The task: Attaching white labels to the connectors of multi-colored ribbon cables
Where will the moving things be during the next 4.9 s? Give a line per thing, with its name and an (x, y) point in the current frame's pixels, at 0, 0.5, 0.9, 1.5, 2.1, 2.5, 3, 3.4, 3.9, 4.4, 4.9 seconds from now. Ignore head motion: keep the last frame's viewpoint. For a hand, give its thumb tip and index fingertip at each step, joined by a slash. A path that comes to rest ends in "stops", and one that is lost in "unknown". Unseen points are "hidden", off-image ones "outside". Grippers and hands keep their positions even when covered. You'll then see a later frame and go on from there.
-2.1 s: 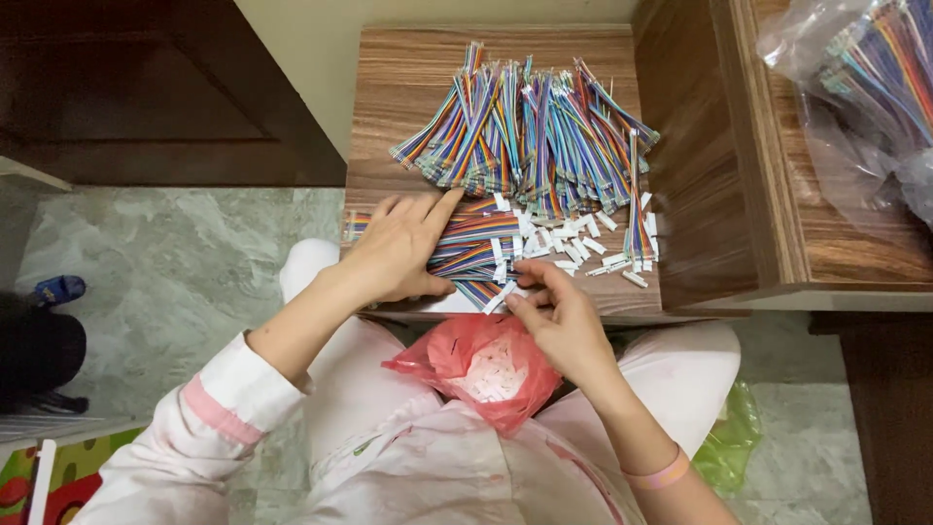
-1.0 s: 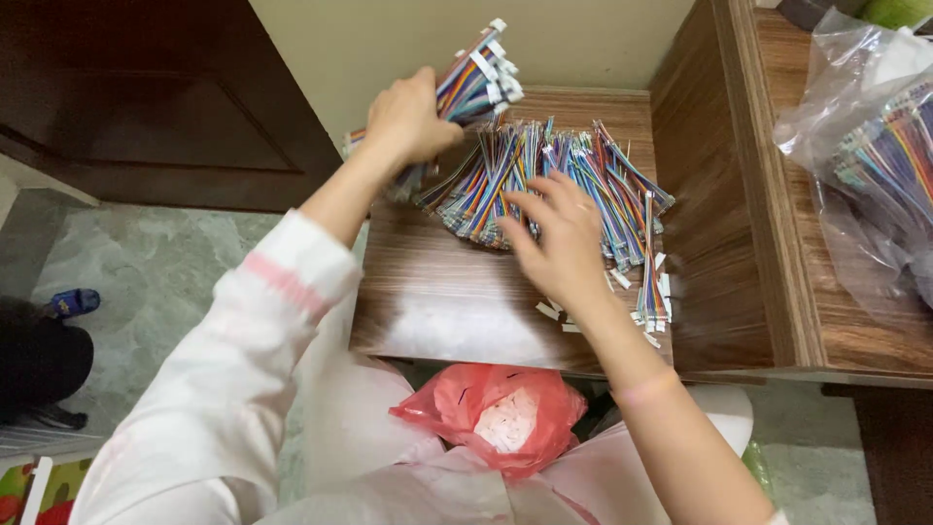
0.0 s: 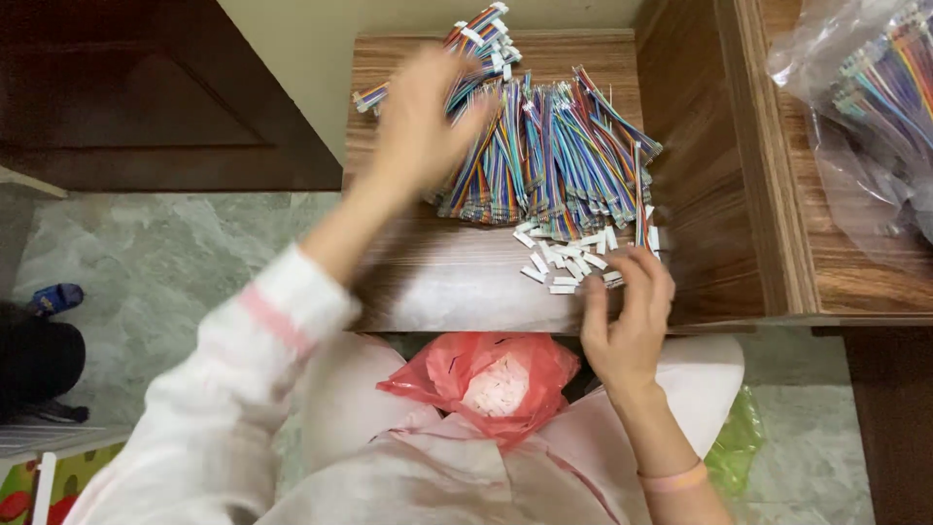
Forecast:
handful of white connectors: (571, 258) (590, 247) (586, 265) (589, 281) (581, 277) (505, 272) (541, 245) (568, 224) (600, 229) (577, 246) (575, 232)
rainbow ribbon cable: (640, 204) (638, 188) (620, 193) (640, 199) (645, 211) (634, 219) stops
left hand: (497, 98)/(479, 69) (575, 296)/(583, 272) (571, 309)/(579, 253) (598, 322)/(611, 256) (577, 290)/(576, 271) (498, 225)/(512, 213) (533, 191)/(535, 183) (555, 187)/(565, 165) (551, 147)/(545, 151) (531, 189)/(532, 187) (520, 197)/(512, 199)
right hand: (599, 281)/(612, 261) (610, 255)/(625, 214) (623, 229)/(672, 186) (617, 263)/(645, 230) (623, 266)/(641, 239) (481, 316)/(502, 243) (502, 253)/(514, 253) (577, 194)/(560, 208) (596, 185)/(591, 180) (567, 196)/(540, 209) (529, 193)/(527, 195)

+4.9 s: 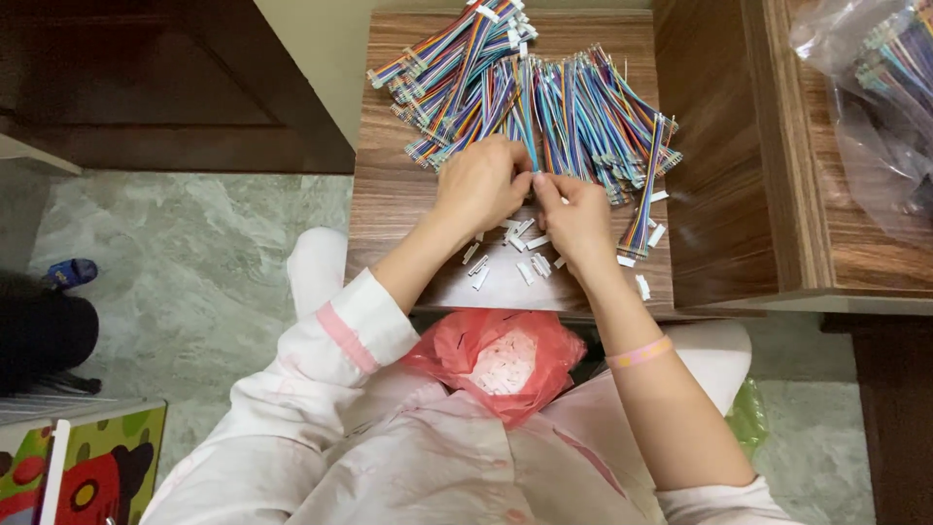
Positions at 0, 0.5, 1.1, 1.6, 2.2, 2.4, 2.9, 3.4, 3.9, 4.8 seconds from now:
handful of white connectors: (584, 213) (582, 201) (607, 196) (575, 309) (579, 322) (578, 323) (579, 333) (615, 307) (602, 287) (596, 297)
rainbow ribbon cable: hidden (569, 133) (551, 144) (546, 206) (523, 228) (515, 238) (517, 251) (509, 293) (500, 315) (494, 318)
left hand: (529, 175)/(522, 176) (523, 174)/(523, 174) (523, 190)/(543, 164) (545, 250)/(549, 261) (550, 298)/(551, 294) (545, 277)/(543, 279) (534, 240)/(544, 244) (548, 236)/(549, 244) (552, 291)/(560, 288) (548, 294)/(551, 293)
right hand: (538, 173)/(537, 176) (559, 181)/(552, 199) (588, 182)/(583, 187) (558, 270)/(552, 273) (543, 314)/(539, 317) (541, 316)/(535, 318) (537, 326)/(532, 328) (572, 291)/(563, 294) (568, 259)/(562, 259) (566, 267)/(555, 275)

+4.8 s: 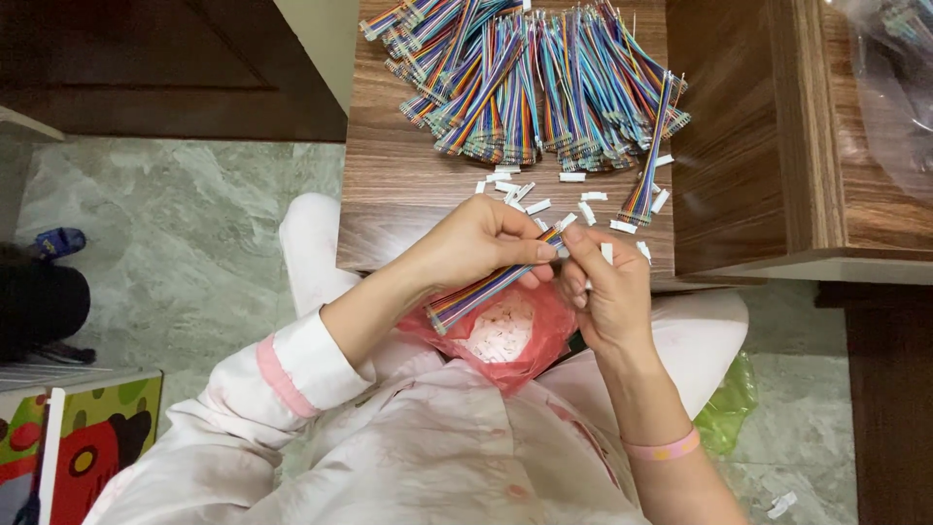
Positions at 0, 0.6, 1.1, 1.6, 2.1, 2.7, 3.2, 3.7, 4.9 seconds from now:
handful of white connectors: (602, 260) (601, 264) (598, 262) (591, 266) (597, 266) (591, 265) (586, 268) (574, 257) (594, 284)
rainbow ribbon cable: (496, 281) (493, 284) (494, 288) (493, 285) (493, 283) (492, 285) (495, 291) (486, 265) (478, 274)
small white connector: hidden hidden hidden hidden hidden hidden hidden (560, 226) (558, 262)
left hand: (553, 256)/(555, 255) (546, 259)/(549, 257) (544, 269)/(551, 262) (541, 265)/(547, 255) (538, 260)/(544, 249) (539, 262)/(546, 251) (542, 266)/(551, 260) (538, 246)/(547, 241) (536, 274)/(541, 272)
right hand: (571, 229)/(560, 237) (562, 235)/(553, 246) (567, 237)/(556, 249) (566, 234)/(561, 277) (566, 230)/(562, 272) (566, 241)/(550, 239) (561, 235)/(547, 248) (571, 231)/(550, 209) (566, 266)/(553, 249)

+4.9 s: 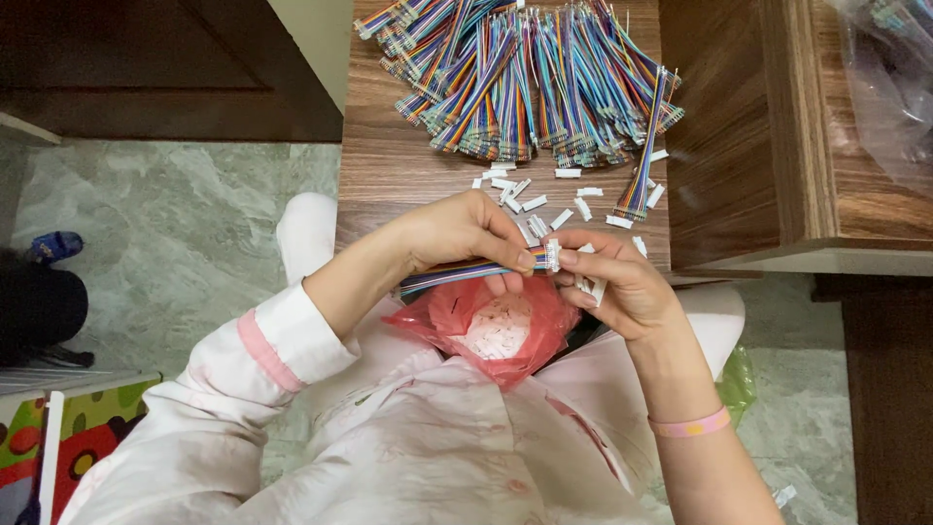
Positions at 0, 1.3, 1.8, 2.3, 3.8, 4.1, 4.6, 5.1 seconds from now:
handful of white connectors: (589, 279) (596, 283) (594, 274) (589, 275) (580, 292) (572, 292) (590, 275) (585, 273)
rainbow ribbon cable: (474, 270) (470, 275) (467, 276) (468, 282) (475, 259) (471, 256) (431, 219) (431, 219)
small white connector: (553, 257) (548, 267) (544, 266) (542, 269) (545, 258) (540, 254) (494, 246) (494, 246)
left hand: (531, 269)/(537, 267) (524, 278)/(529, 278) (521, 278)/(524, 278) (521, 280)/(524, 282) (534, 258)/(517, 268) (525, 254)/(511, 261) (488, 207)/(481, 206) (547, 128)/(519, 138)
right hand: (561, 261)/(548, 244) (557, 271)/(548, 254) (549, 272)/(549, 259) (549, 273)/(545, 261) (543, 260)/(544, 251) (542, 256)/(540, 247) (587, 216)/(562, 232) (577, 216)/(552, 230)

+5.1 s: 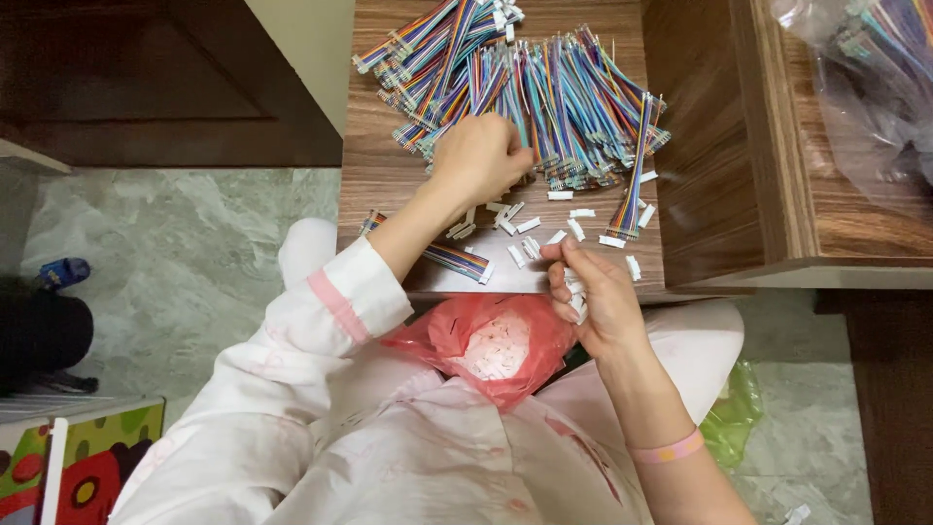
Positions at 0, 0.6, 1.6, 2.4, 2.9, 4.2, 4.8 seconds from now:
handful of white connectors: (576, 295) (559, 324) (597, 332) (582, 326) (571, 338) (586, 317) (580, 326)
rainbow ribbon cable: (518, 114) (522, 221) (598, 205) (529, 226) (520, 240) (495, 323) (494, 331)
left hand: (535, 155)/(508, 165) (533, 263)/(557, 273) (595, 295)/(603, 307) (545, 218)/(554, 224) (523, 168)/(539, 170) (546, 299)/(549, 296) (551, 301)/(552, 301)
right hand: (567, 240)/(543, 253) (539, 274)/(525, 283) (583, 298)/(575, 303) (544, 310)/(539, 315) (530, 329)/(520, 334) (563, 268)/(545, 270) (557, 273)/(539, 275)

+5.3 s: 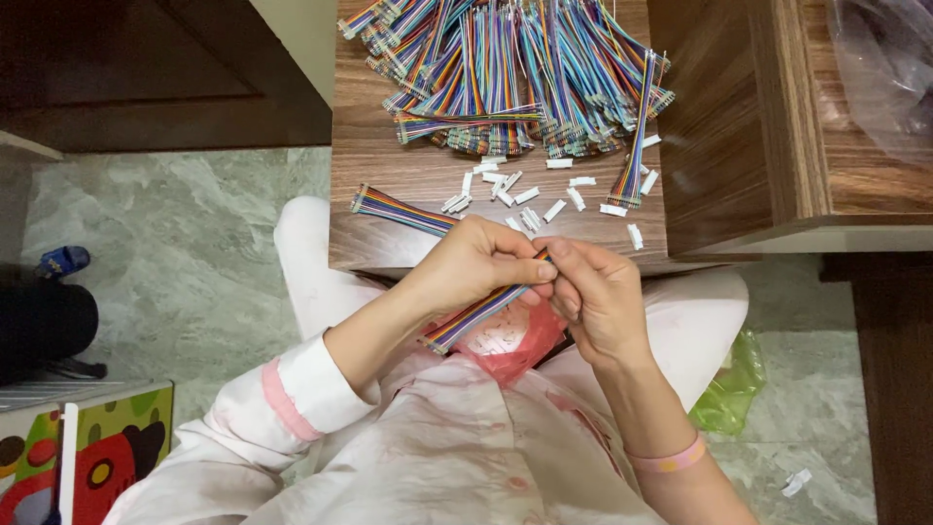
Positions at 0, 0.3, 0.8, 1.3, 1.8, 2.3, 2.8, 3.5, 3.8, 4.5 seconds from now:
handful of white connectors: (585, 291) (586, 289) (573, 285) (578, 294) (580, 309) (590, 297) (589, 298) (587, 285) (583, 286) (566, 284)
rainbow ribbon cable: (488, 303) (493, 292) (480, 283) (483, 293) (481, 297) (457, 295) (455, 292) (455, 288) (454, 290) (453, 297)
small white connector: hidden hidden (560, 259) (554, 264) (547, 270) (541, 276) (540, 276) (536, 278) (534, 280) (522, 288)
left hand: (552, 274)/(553, 271) (542, 263)/(547, 261) (531, 257)/(537, 253) (533, 276)/(540, 271) (534, 282)/(543, 277) (515, 297)/(522, 293) (517, 294)/(521, 292) (516, 294)/(517, 293) (510, 296)/(514, 294) (504, 299)/(504, 305)
right hand: (557, 240)/(540, 248) (578, 228)/(554, 281) (568, 268)/(540, 234) (547, 264)/(536, 247) (549, 265)/(533, 256) (551, 283)/(539, 262) (550, 285)/(538, 263) (546, 284)/(538, 264) (543, 286)/(537, 268) (524, 295)/(524, 281)

